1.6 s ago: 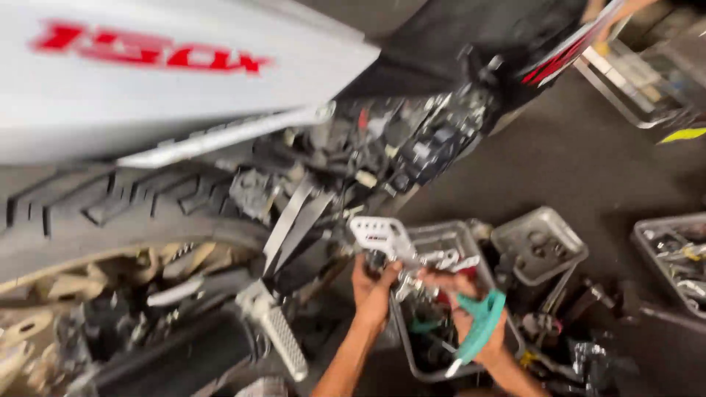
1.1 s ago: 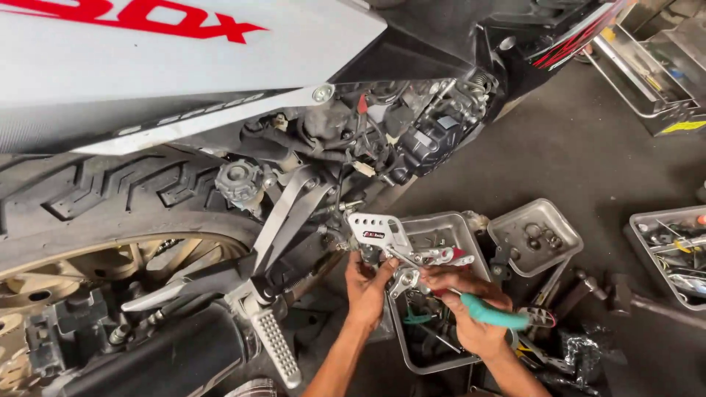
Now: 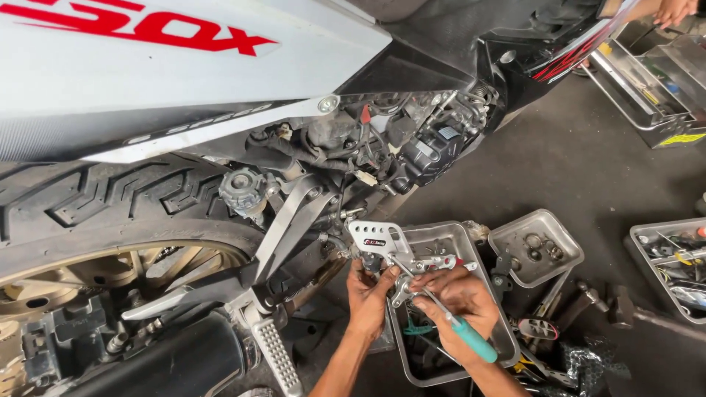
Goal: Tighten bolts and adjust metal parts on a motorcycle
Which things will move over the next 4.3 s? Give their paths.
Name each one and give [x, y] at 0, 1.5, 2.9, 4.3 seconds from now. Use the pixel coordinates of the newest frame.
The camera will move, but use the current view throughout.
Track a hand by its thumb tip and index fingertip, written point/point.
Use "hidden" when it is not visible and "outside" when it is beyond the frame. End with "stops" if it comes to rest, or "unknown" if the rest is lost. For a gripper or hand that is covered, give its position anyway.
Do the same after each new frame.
teal T-handle hex wrench: [450, 315] [467, 312] [461, 309] [465, 299]
right hand: [418, 302]/[438, 296] [429, 296]/[433, 288] [462, 296]/[430, 277] [463, 328]/[464, 339]

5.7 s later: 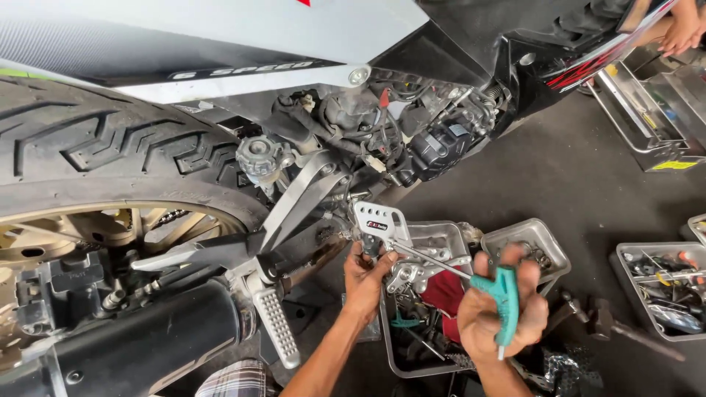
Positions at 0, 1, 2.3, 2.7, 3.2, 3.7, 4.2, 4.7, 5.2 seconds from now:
teal T-handle hex wrench: [477, 281] [477, 275] [463, 294] [465, 299] [453, 314] [462, 323] [477, 328] [465, 329] [490, 322]
left hand: [395, 255]/[380, 244] [395, 255]/[379, 244] [395, 256]/[379, 243] [398, 255]/[379, 248] [399, 256]/[381, 245] [392, 256]/[387, 246] [418, 260]/[403, 245] [414, 260]/[400, 244] [408, 261]/[401, 245]
right hand: [522, 315]/[524, 275] [506, 319]/[526, 283] [428, 281]/[438, 273] [428, 275]/[423, 266] [398, 255]/[396, 242] [407, 257]/[402, 245] [417, 257]/[410, 252] [414, 262]/[408, 261] [420, 263]/[416, 257]

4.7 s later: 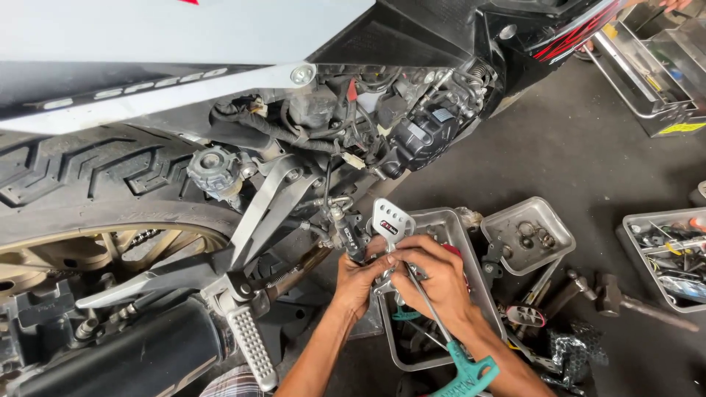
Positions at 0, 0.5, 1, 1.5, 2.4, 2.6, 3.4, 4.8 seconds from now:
teal T-handle hex wrench: [446, 335] [468, 320] [532, 269] [473, 272] stops
silver rearset footpeg assembly with heel guard: [393, 240] [393, 243] [402, 253] [399, 252] [405, 256] [404, 256] [403, 251] [375, 262]
left hand: [402, 257]/[388, 241] [396, 259]/[389, 242] [394, 258]/[385, 240] [393, 258]/[384, 238] [403, 257]/[392, 238] [403, 256]/[392, 237] [399, 256]/[390, 240] [394, 272]/[371, 255]
right hand: [397, 263]/[390, 263] [405, 263]/[399, 257] [474, 280]/[467, 284] [430, 297]/[432, 297] [395, 213]/[378, 232] [401, 234]/[399, 239] [417, 230]/[407, 211] [400, 252]/[376, 239]

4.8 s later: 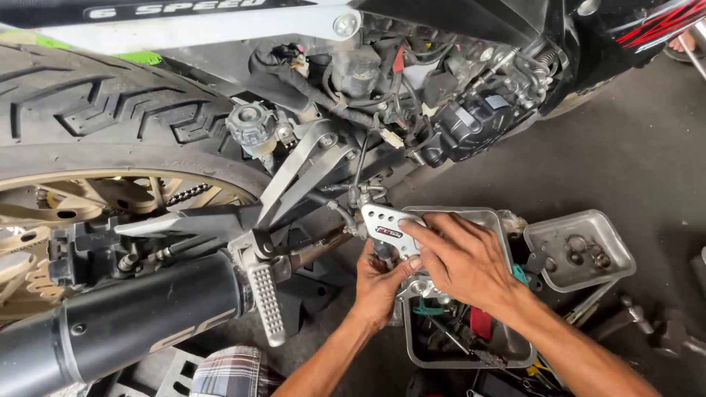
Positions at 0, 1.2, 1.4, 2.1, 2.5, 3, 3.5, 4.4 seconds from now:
left hand: [419, 261]/[398, 241] [418, 248]/[396, 240] [419, 248]/[397, 240] [415, 256]/[399, 236] [411, 256]/[395, 236] [419, 251]/[398, 234] [376, 250]/[381, 241] [379, 241]/[370, 227]
right hand: [429, 240]/[405, 223] [443, 268]/[401, 254] [442, 268]/[401, 252] [411, 310]/[415, 313] [423, 345]/[415, 316] [416, 238]/[412, 233] [413, 235]/[411, 236] [412, 245]/[406, 244]

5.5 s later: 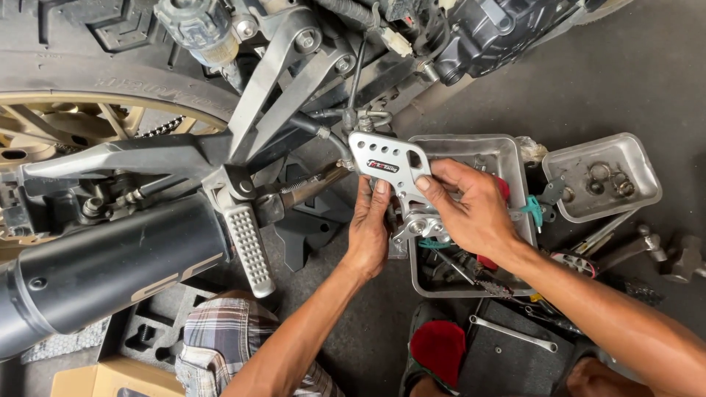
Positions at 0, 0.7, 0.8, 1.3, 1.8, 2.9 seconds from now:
left hand: [385, 178]/[372, 161] [387, 179]/[378, 161] [387, 179]/[379, 161] [388, 179]/[388, 164] [388, 178]/[384, 163] [386, 177]/[382, 161]

